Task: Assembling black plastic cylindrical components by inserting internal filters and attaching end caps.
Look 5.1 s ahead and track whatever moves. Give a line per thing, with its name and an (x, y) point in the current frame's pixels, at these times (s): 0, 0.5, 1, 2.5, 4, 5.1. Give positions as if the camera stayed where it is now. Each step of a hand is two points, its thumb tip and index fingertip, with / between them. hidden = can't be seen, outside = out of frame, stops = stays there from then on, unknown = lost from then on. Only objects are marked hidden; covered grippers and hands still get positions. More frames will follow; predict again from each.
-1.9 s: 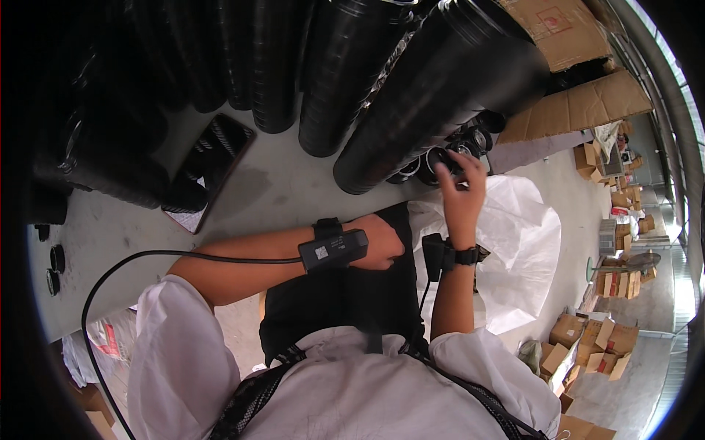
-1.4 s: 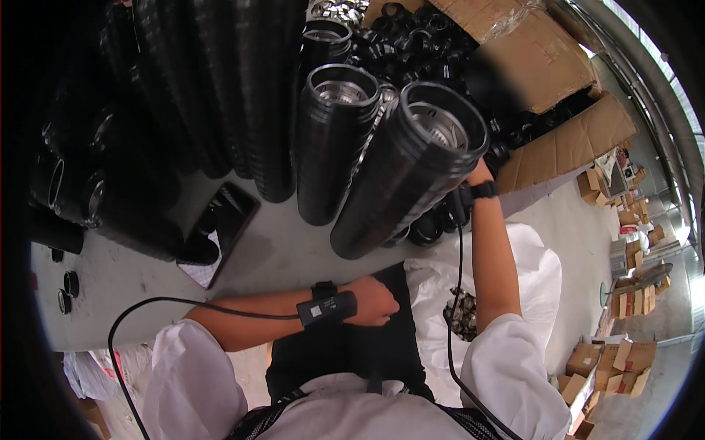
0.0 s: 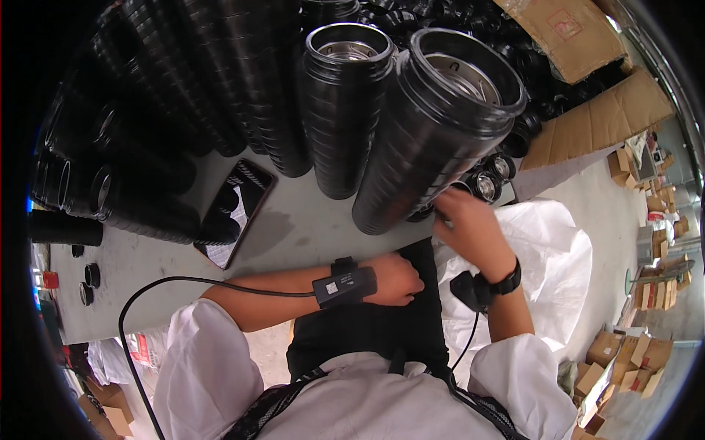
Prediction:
tall stack of black caps with filters: (430, 137) (430, 137) (430, 137) (430, 137) (402, 162) (305, 141)
right hand: (440, 215)/(428, 197) (430, 231)/(422, 214) (486, 173)/(488, 157) (462, 224)/(454, 203) (366, 235)/(387, 195) (304, 238)/(323, 193)

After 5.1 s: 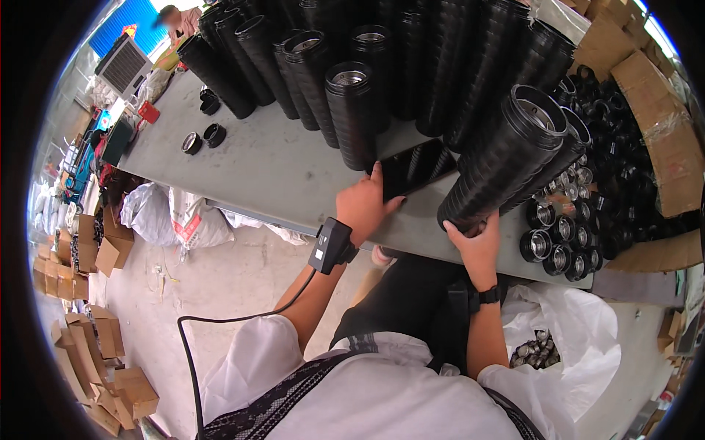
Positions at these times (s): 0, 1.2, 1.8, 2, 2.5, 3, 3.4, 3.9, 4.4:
tall stack of black caps with filters: (501, 159) (512, 178) (519, 181) (523, 183) (515, 184) (506, 185) (483, 168) (404, 137) (399, 146)
black smartphone with reddish case: (414, 168) (421, 186) (437, 175) (444, 178) (442, 171) (435, 165) stops
left hand: (398, 201)/(374, 165) (381, 192)/(368, 174) (410, 150)/(412, 141) (413, 149)/(416, 142) (427, 155)/(424, 149) (418, 159)/(417, 143) (418, 224)/(429, 184) (421, 219)/(406, 181) (375, 218)/(344, 176)
right hand: (448, 225)/(478, 203) (454, 242)/(481, 219) (459, 241)/(488, 221) (461, 243)/(490, 222) (458, 241)/(486, 219) (456, 242)/(487, 218) (446, 231)/(479, 206) (408, 216)/(439, 183) (384, 222)/(412, 182)

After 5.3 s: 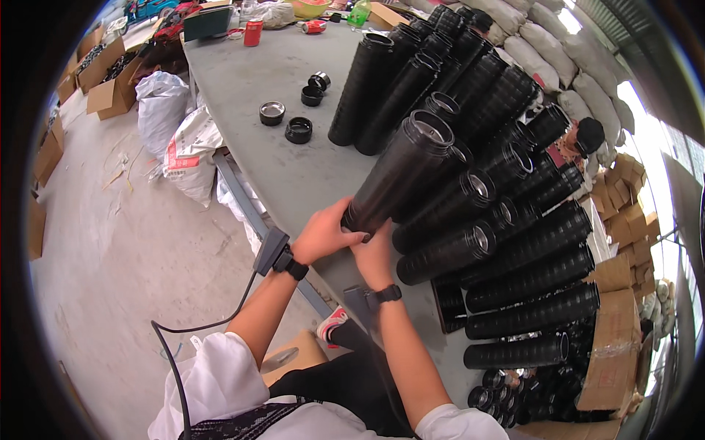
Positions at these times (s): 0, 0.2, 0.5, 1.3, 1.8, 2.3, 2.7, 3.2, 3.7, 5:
tall stack of black caps with filters: (397, 174) (392, 144) (384, 125) (379, 110) (383, 126) (360, 146) (356, 124) (347, 128) hidden (383, 95)
tall stack of black caps with filters: (515, 353) (515, 353) (515, 353) (515, 353) (515, 353) (515, 353) (515, 353) (515, 353) (512, 355) (399, 152)
left hand: (363, 238)/(356, 199) (362, 209)/(356, 173) (358, 186)/(352, 155) (352, 154)/(335, 136) (353, 159)/(334, 140) (352, 156)/(333, 132) (345, 141)/(333, 118) (345, 140)/(331, 117) (351, 150)/(333, 129) (365, 146)/(346, 143)
right hand: (345, 232)/(376, 211) (347, 205)/(376, 185) (346, 182)/(375, 165) (347, 160)/(369, 149) (350, 164)/(367, 153) (342, 207)/(346, 191) (343, 246)/(347, 234) (444, 373)/(458, 371) (461, 362)/(485, 358) (357, 197)/(388, 189)

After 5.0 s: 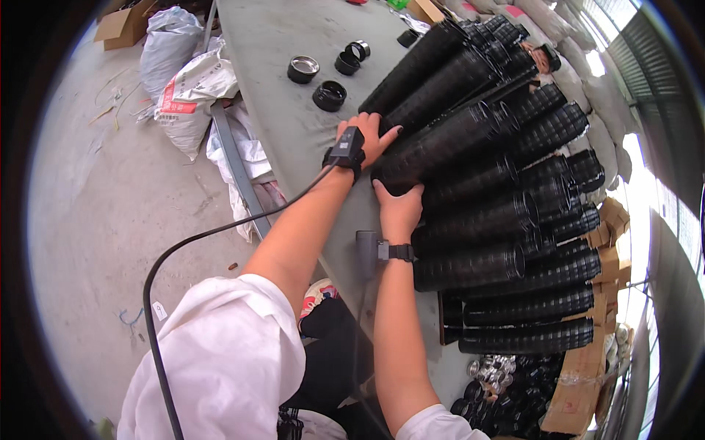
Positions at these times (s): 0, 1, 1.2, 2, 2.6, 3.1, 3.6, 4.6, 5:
tall stack of black caps with filters: (441, 148) (435, 136) (430, 135) stops
left hand: (398, 131)/(375, 123) (385, 135)/(370, 120) (373, 135)/(363, 122) (353, 139)/(351, 124) (350, 138)/(343, 129) stops
right hand: (378, 184)/(411, 183) (373, 169)/(408, 175) (368, 176)/(399, 178) (362, 268)/(366, 258) (370, 262)/(369, 253) stops

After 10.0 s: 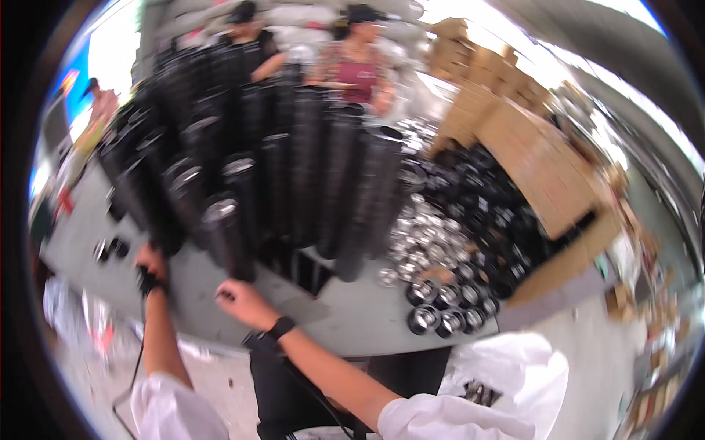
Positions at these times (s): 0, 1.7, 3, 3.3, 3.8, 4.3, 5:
black cap with steel filter: (451, 323) (451, 321) (424, 314) (421, 314) (424, 284) (356, 301) (341, 311)
black cap with steel filter: (424, 320) (424, 320) (424, 320) (419, 320) (425, 289) (355, 306) (340, 319)
black cap with steel filter: (422, 293) (422, 293) (422, 293) (422, 293) (422, 293) (346, 311) (334, 325)
left hand: (152, 251)/(148, 245) (139, 246)/(133, 240) stops
right hand: (215, 302)/(216, 298) (444, 330)/(461, 313) (414, 327)/(426, 315) (409, 326)/(429, 303) (411, 292)/(432, 272) (348, 318)/(361, 291) (326, 333)/(351, 297)

